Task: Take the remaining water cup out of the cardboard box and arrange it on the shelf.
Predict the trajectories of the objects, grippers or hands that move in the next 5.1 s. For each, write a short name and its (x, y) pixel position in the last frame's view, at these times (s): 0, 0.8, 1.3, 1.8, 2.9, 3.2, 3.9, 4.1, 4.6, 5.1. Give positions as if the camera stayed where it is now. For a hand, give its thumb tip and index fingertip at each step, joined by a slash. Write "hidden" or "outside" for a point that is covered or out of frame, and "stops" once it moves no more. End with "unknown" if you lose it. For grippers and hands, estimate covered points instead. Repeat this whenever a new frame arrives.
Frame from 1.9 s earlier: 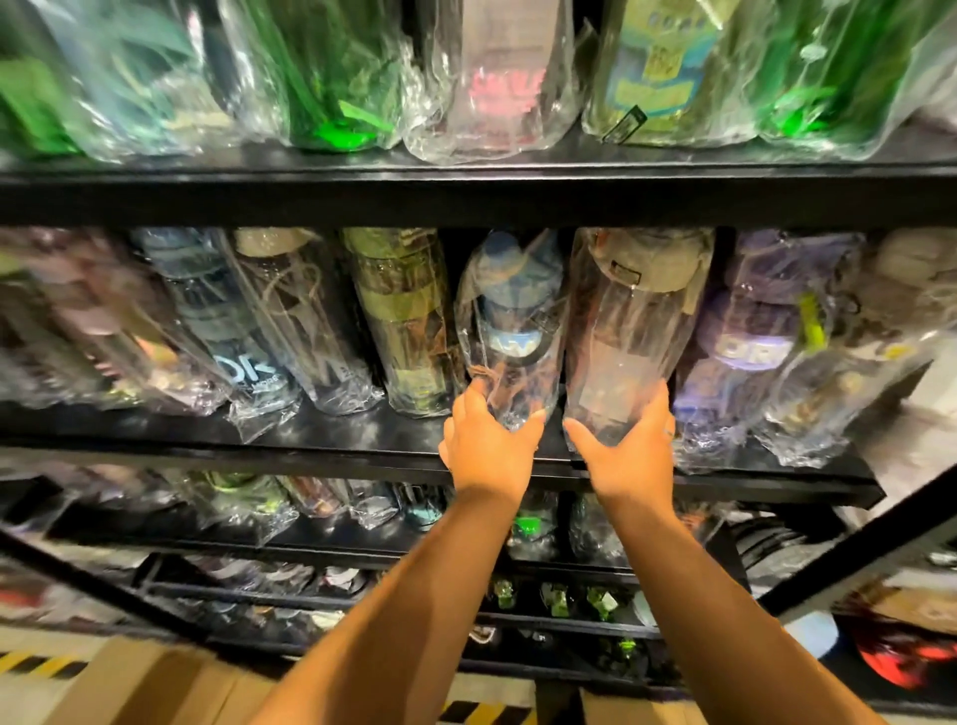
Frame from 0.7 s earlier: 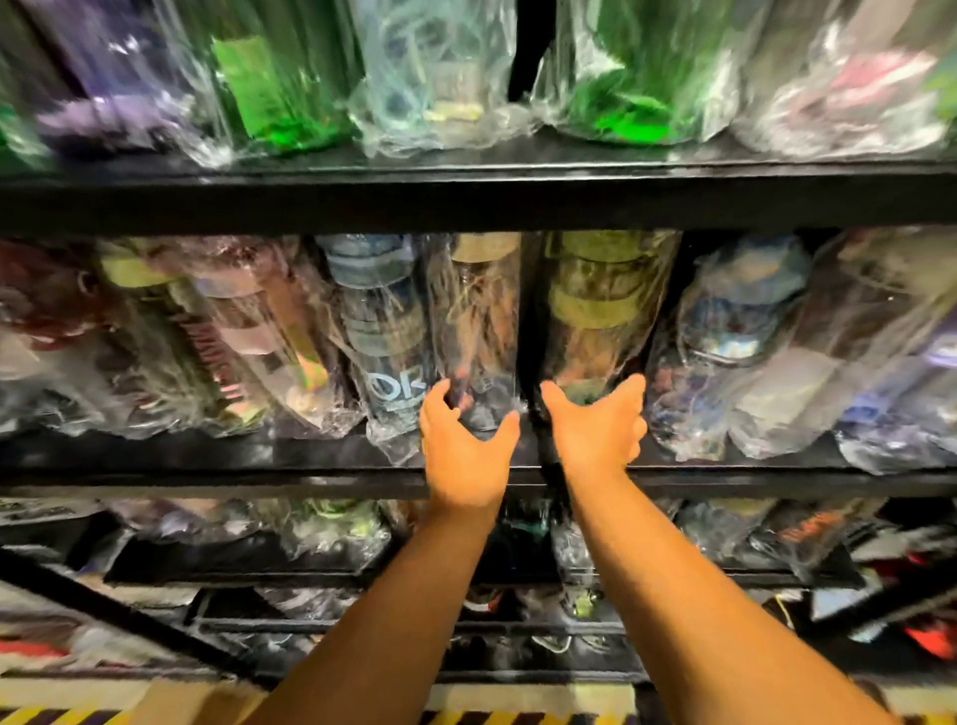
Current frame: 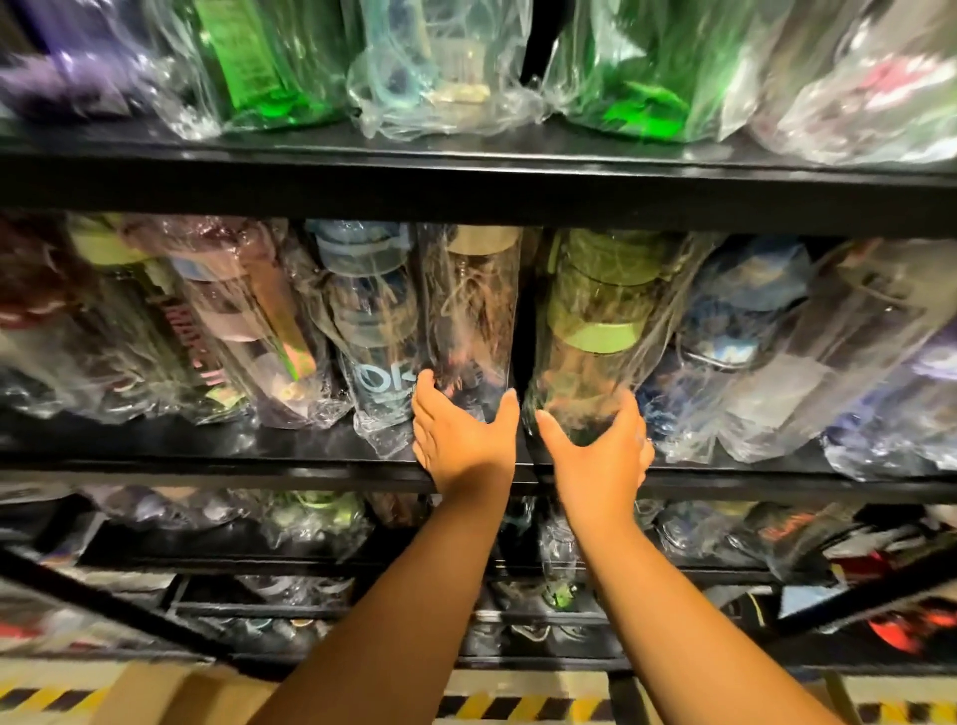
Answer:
slim clear bottle with tan lid: (471, 317) (463, 321) (482, 328) (501, 360) (501, 360) (501, 360) (501, 360) (501, 360) hidden hidden
wide olive-green bottle: (601, 329) (581, 329) (601, 353) (601, 353) (601, 353) hidden hidden hidden hidden hidden
pink bottle with orange strap: (251, 321) (251, 321) (251, 321) (256, 316) (274, 319) stops
clear bottle with red top and handle: (52, 314) (52, 314) (52, 314) (52, 314) (52, 314) (42, 302) (73, 289) (73, 288) (59, 298) (77, 302)
slim green bottle with pink strap: (157, 317) (157, 317) (157, 317) (157, 317) (157, 317) (157, 317) (180, 290) (177, 292) (181, 304) (155, 308)
left hand: (507, 389)/(422, 372) (516, 395)/(441, 368) (507, 417)/(435, 374) (317, 400)/(248, 364) (179, 423)/(172, 397) (108, 381)/(27, 369) (126, 368)/(39, 362) (129, 373)/(36, 364) (44, 373)/(24, 370) (29, 375)/outside
right hand: (543, 409)/(623, 387) (548, 445)/(615, 388) (568, 462)/(626, 409) (359, 434)/(399, 395) (212, 455)/(218, 426) (143, 440)/(213, 380) (162, 366)/(242, 378) (167, 366)/(244, 377) (156, 383)/(259, 368) (140, 410)/(237, 366)

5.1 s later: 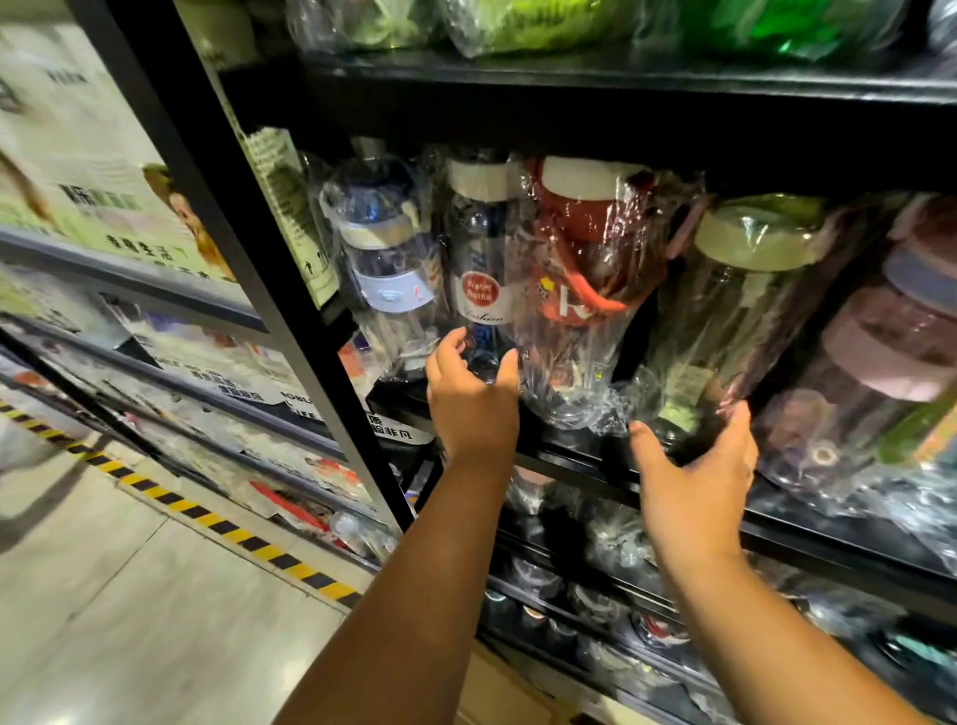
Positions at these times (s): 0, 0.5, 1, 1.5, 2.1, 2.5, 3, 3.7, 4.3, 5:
slim green bottle with pink strap: (725, 317) (723, 315) (721, 316) (720, 313) (722, 316) (721, 315) (722, 313) (721, 313) (715, 310) (686, 379)
dark blue bottle with round red label: (483, 266) (485, 263) (487, 259) (490, 260) (492, 261) (490, 259) (499, 257) (490, 265) (479, 266) (473, 305)
left hand: (512, 349)/(467, 332) (513, 344)/(454, 324) (515, 345)/(446, 320) (517, 341)/(450, 326) (514, 346)/(459, 329) (515, 342)/(446, 319) (519, 340)/(453, 319) (529, 349)/(462, 322) (521, 366)/(456, 332) (508, 599)/(453, 547)
right hand: (639, 420)/(737, 392) (640, 420)/(729, 392) (638, 421)/(713, 398) (638, 422)/(713, 399) (638, 421)/(724, 395) (638, 422)/(715, 395) (638, 421)/(719, 394) (638, 421)/(706, 392) (638, 427)/(725, 393) (569, 605)/(597, 539)

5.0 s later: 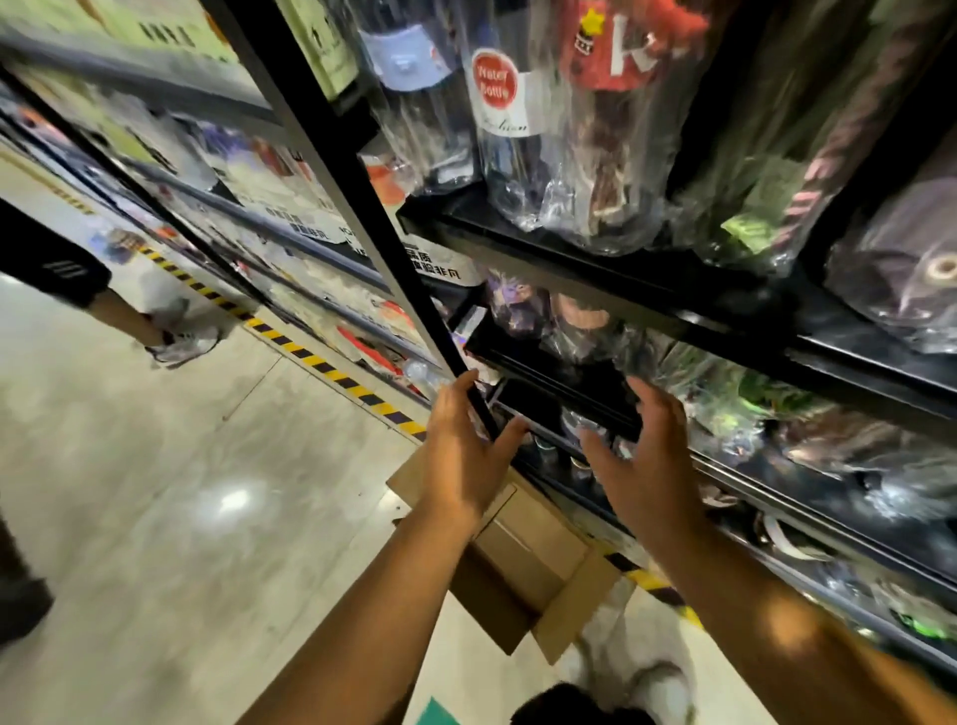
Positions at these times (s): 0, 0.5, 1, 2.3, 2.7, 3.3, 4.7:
purple penguin bottle: (516, 303) (516, 303) (521, 263) (496, 292) (496, 292) (496, 292) hidden
clear bottle with pink bands: (580, 326) (580, 326) (588, 299) (566, 309) stops
black bottle with lime lettering: hidden (640, 344) (640, 344) (640, 344) (640, 344) (674, 323) (658, 364)
green bottle with white lid: (748, 407) (748, 407) (748, 407) (748, 407) (748, 407) (752, 373) (749, 384)
left hand: (523, 418)/(476, 368) (528, 351)/(496, 324) (543, 320)/(484, 281) (513, 365)/(485, 322) (608, 444)/(596, 393) (680, 386)/(642, 331) (833, 493)/(782, 424)
right hand: (582, 430)/(627, 376) (548, 365)/(608, 352) (546, 340)/(601, 350) (543, 374)/(601, 357) (676, 434)/(750, 440) (689, 396)/(743, 414) (878, 506)/outside

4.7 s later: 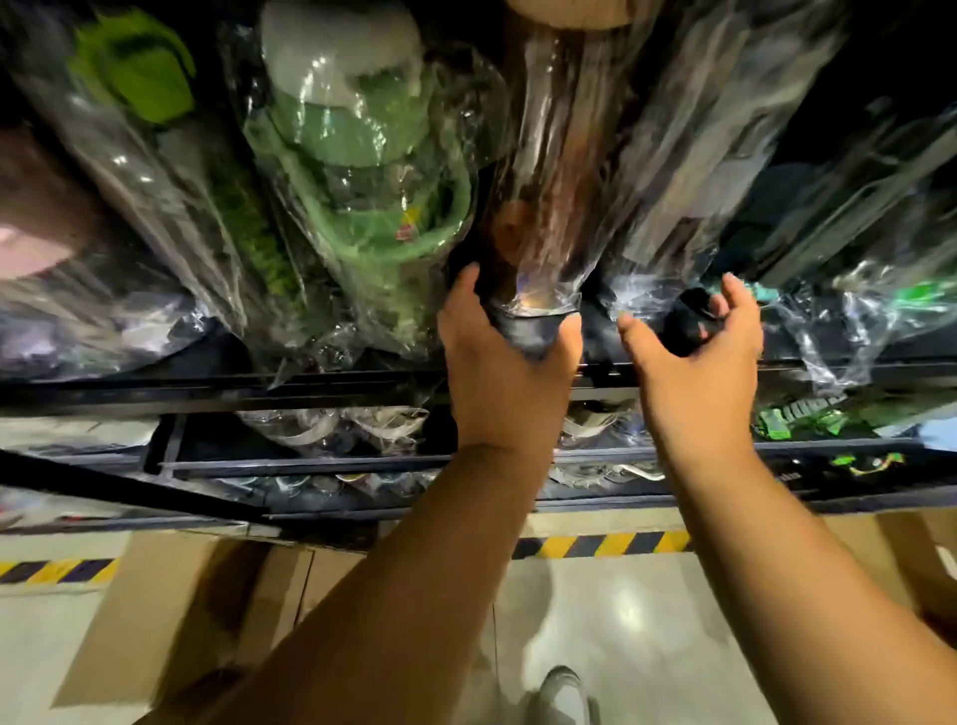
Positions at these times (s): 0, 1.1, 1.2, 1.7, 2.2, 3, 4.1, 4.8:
tall amber bottle with tan lid: (561, 157) (538, 182) (539, 181) (522, 198) (522, 198) (522, 198) hidden hidden
clear bottle with pale blue band: (703, 164) (704, 198) (705, 198) (683, 215) stops
dark bottle with teal print: (808, 217) (808, 217) (808, 217) (808, 217) (833, 163) (841, 179) (831, 231) (831, 231)
dark bottle with lime band and Hi print: hidden (918, 220) (918, 220) (918, 220) outside outside stops
left hand: (574, 320)/(482, 265) (571, 301)/(489, 261) (574, 300)/(489, 259) (694, 424)/(612, 361) (806, 291)/(698, 254) (797, 295)/(686, 255) outside/(955, 268) outside/(927, 251)
right hand: (622, 310)/(724, 270) (612, 288)/(677, 269) (610, 286)/(678, 265) (782, 362)/(865, 327) (851, 292)/outside (845, 278)/(912, 267) outside outside

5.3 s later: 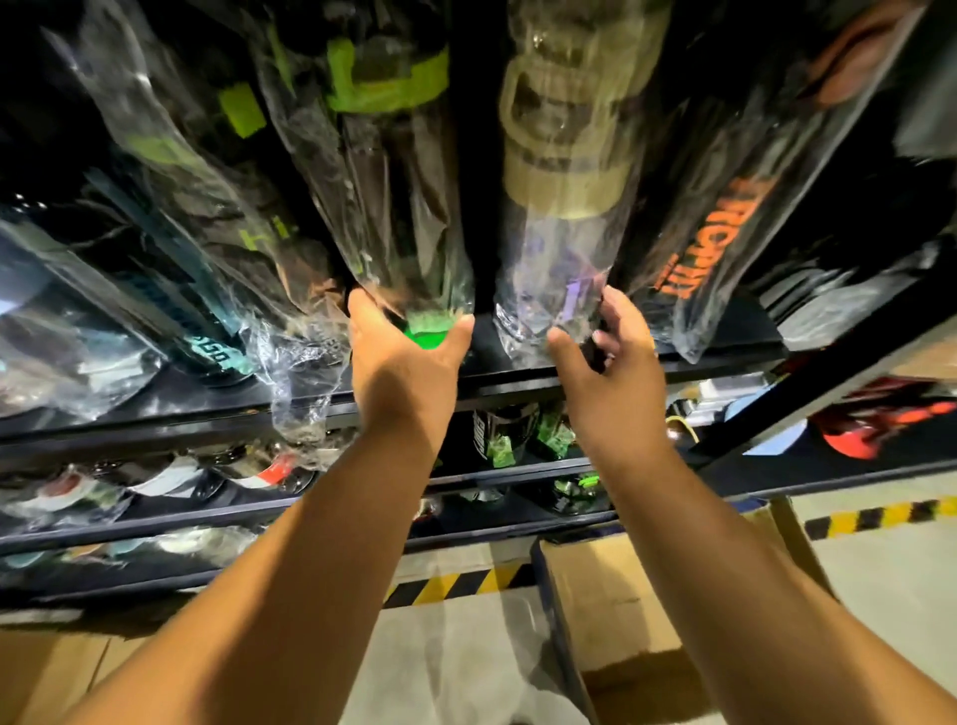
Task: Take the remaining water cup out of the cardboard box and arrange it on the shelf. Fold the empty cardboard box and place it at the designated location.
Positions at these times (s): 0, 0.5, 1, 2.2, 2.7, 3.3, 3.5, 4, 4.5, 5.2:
cardboard box with blue printed sides: (658, 620) (658, 620) (658, 620) (658, 620) (658, 620) (676, 592) (686, 590) (676, 609) (602, 630) (477, 630)
smoky bottle with lime band and green base: (392, 187) (372, 227) (372, 227) (372, 227) hidden hidden hidden hidden hidden hidden
lavender bottle with khaki top: (565, 187) (563, 185) (558, 192) (553, 293) hidden hidden hidden hidden hidden hidden
dark bottle with orange lettering: (740, 209) (740, 209) (735, 195) (676, 290) hidden hidden hidden hidden hidden hidden
left hand: (468, 314)/(364, 284) (607, 395)/(509, 324) (578, 310)/(496, 285) (702, 723)/(641, 590) (803, 698)/(754, 612) (816, 650)/(777, 583) (840, 629)/(796, 572) (800, 615)/(773, 613) (611, 639)/(582, 620) (564, 665)/(503, 625)
right hand: (553, 326)/(593, 286) (642, 309)/(761, 267) (625, 292)/(690, 256) (779, 673)/(833, 592) (855, 640)/(879, 585) (854, 635)/(851, 626) (863, 638)/(861, 639) outside/(809, 697) (717, 673)/(723, 639) (569, 692)/(582, 646)

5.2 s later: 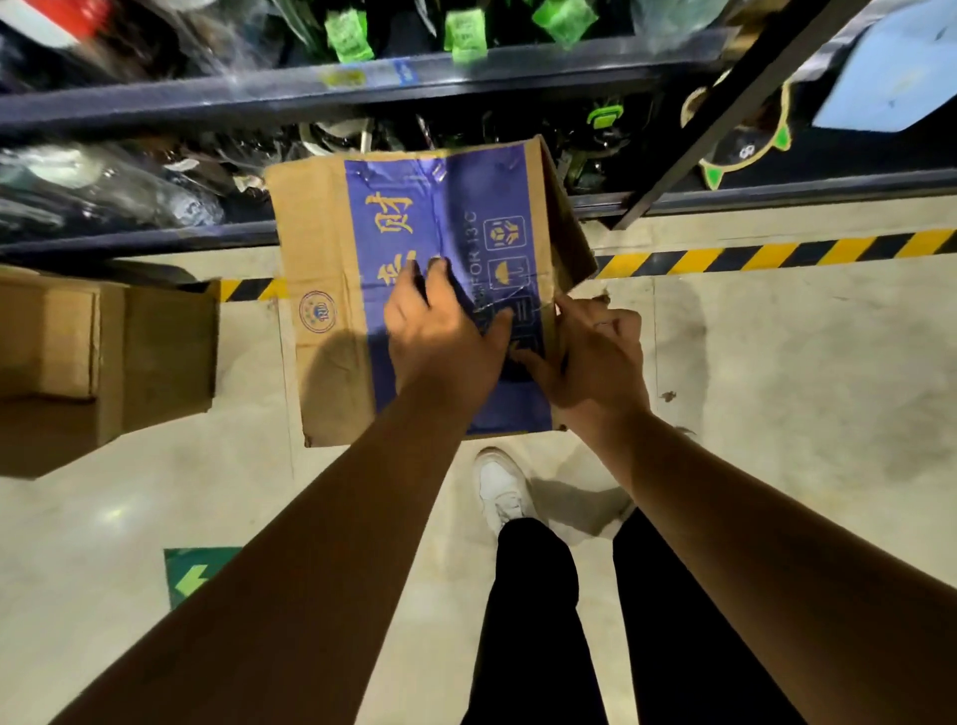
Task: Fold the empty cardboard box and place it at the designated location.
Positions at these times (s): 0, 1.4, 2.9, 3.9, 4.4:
cardboard box with blue printed sides: (426, 292) (536, 323) (601, 339) (573, 299) (503, 294)
left hand: (508, 311)/(440, 268) (599, 350)/(516, 273) (719, 375)/(646, 271) (892, 296)/(761, 222) (776, 267)/(646, 172)
right hand: (514, 345)/(542, 307) (668, 421)/(661, 316) (734, 424)/(736, 388) (788, 419)/(829, 365) (655, 456)/(647, 394)

